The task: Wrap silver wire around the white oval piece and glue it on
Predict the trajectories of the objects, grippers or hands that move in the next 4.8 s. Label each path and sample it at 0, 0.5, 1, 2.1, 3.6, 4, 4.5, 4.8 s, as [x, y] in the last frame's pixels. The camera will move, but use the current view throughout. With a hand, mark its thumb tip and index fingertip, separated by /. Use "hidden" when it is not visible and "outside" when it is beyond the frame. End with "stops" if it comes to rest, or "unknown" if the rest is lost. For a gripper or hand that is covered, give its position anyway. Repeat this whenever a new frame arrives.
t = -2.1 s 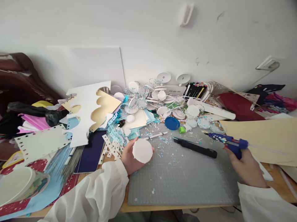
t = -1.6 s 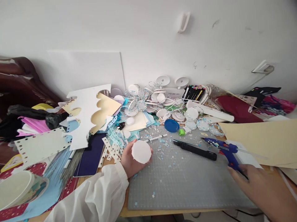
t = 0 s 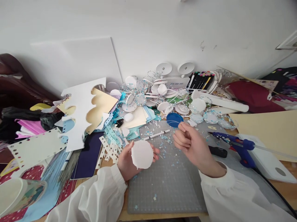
white oval foam piece: [142, 154] [153, 157] [155, 162] [151, 157] stops
thin silver wire: [175, 122] [190, 141] [192, 142] [176, 148] [154, 164] [154, 165] [155, 165] [154, 171]
left hand: [135, 140]/[154, 147] [142, 151]/[159, 145] [143, 157]/[161, 149] [140, 150]/[158, 145] [137, 148]/[155, 146] stops
right hand: [180, 123]/[187, 136] [200, 147]/[195, 159] [198, 150]/[193, 160] [182, 161]/[176, 155] [166, 176]/[148, 170] [165, 174]/[148, 170] [165, 176]/[148, 171] [165, 174]/[151, 173]

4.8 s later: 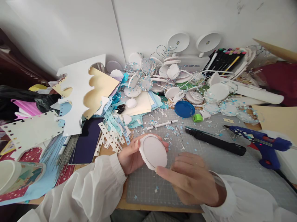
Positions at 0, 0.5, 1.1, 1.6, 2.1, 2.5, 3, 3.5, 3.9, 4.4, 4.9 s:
white oval foam piece: [154, 152] [153, 151] [153, 154] [155, 143] [151, 139] [150, 147] [152, 151] [153, 150] [154, 151] [161, 145] [167, 142]
thin silver wire: [158, 166] [156, 166] [156, 168] [155, 155] [158, 162] [151, 148] [151, 158] [153, 162] [153, 167] [165, 150] [174, 155]
left hand: [139, 141]/[161, 139] [139, 141]/[162, 139] [140, 147]/[162, 140] [144, 137]/[163, 133] [153, 141]/[157, 146] [150, 151]/[155, 156] [156, 155]/[158, 160] [157, 153]/[158, 158] [158, 156]/[161, 159] [144, 140]/[154, 157] [147, 138]/[141, 145]
right hand: [171, 172]/[154, 170] [170, 170]/[154, 169] [170, 173]/[154, 173] [166, 161]/[152, 157] [195, 172]/[182, 162] [172, 141]/[171, 156] [164, 160]/[165, 164] [157, 161]/[164, 160] [156, 163]/[154, 159] [168, 150]/[163, 151] [175, 148]/[172, 147]

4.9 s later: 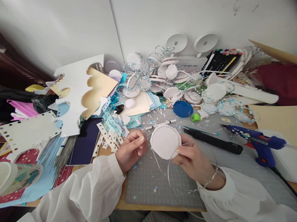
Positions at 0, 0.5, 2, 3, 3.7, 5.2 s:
white oval foam piece: [166, 142] [165, 141] [162, 148] [160, 160] [159, 159] [156, 156]
thin silver wire: [173, 155] [171, 152] [167, 166] [174, 172] [168, 169] [163, 151]
left hand: [146, 138]/[140, 145] [135, 143]/[135, 155] [147, 152]/[149, 159] [143, 158]/[147, 164] [146, 159]/[147, 166] [145, 153]/[142, 159]
right hand: [174, 147]/[171, 147] [173, 146]/[171, 145] [169, 156]/[163, 156] [171, 164]/[168, 169] [169, 164]/[168, 169] [175, 148]/[179, 164]

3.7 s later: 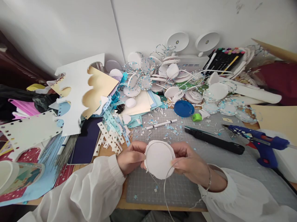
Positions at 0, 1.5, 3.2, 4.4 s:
white oval foam piece: [160, 159] [157, 155] hidden [147, 159]
thin silver wire: [169, 169] [164, 151] [160, 152] [159, 149]
left hand: [146, 159]/[147, 166] [146, 153]/[143, 159] unknown
right hand: [170, 164]/[169, 168] [176, 147]/[180, 164] [170, 141]/[175, 149] [172, 136]/[173, 149]

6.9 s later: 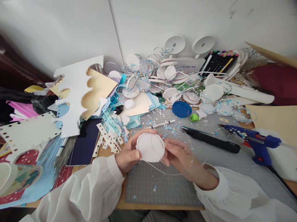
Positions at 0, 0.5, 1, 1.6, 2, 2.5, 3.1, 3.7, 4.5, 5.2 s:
white oval foam piece: [151, 147] [147, 141] [147, 148] [149, 156] [150, 156] [150, 153] [150, 153] [146, 144] [146, 143] [144, 142]
thin silver wire: [157, 160] [165, 153] [161, 150] [162, 142] [158, 158] [158, 162] [159, 168] [161, 155] [160, 143] [158, 154]
left hand: [140, 154]/[155, 132] [134, 136]/[154, 128] [131, 141]/[157, 135] [137, 159]/[158, 139] [152, 160]/[159, 143] [156, 155]/[160, 144] [156, 156]/[161, 146] [152, 142]/[153, 132] [140, 140]/[159, 137] [134, 134]/[158, 135]
right hand: [162, 144]/[166, 158] [167, 154]/[165, 153] [161, 152]/[166, 150] [175, 139]/[170, 152] [157, 154]/[168, 165] [157, 154]/[168, 161] [160, 156]/[169, 161] [164, 144]/[165, 153] [169, 140]/[168, 150] [171, 153]/[170, 157]

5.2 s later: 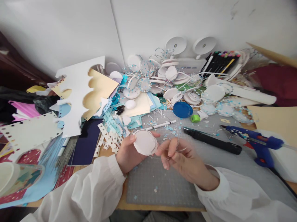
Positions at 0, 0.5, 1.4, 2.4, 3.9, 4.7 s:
white oval foam piece: [145, 142] [146, 144] [148, 150] [152, 151] [144, 141] [147, 149]
thin silver wire: [159, 155] [159, 155] [161, 147] [166, 141] [155, 138] [153, 141]
left hand: [136, 134]/[159, 135] [135, 135]/[160, 138] [140, 140]/[163, 147] [148, 138]/[159, 137] [142, 134]/[150, 129] [148, 138]/[157, 140]
right hand: [172, 153]/[171, 157] [175, 151]/[174, 156] [164, 147]/[157, 138] [162, 141]/[158, 141] [163, 144]/[159, 138] [166, 143]/[155, 136]

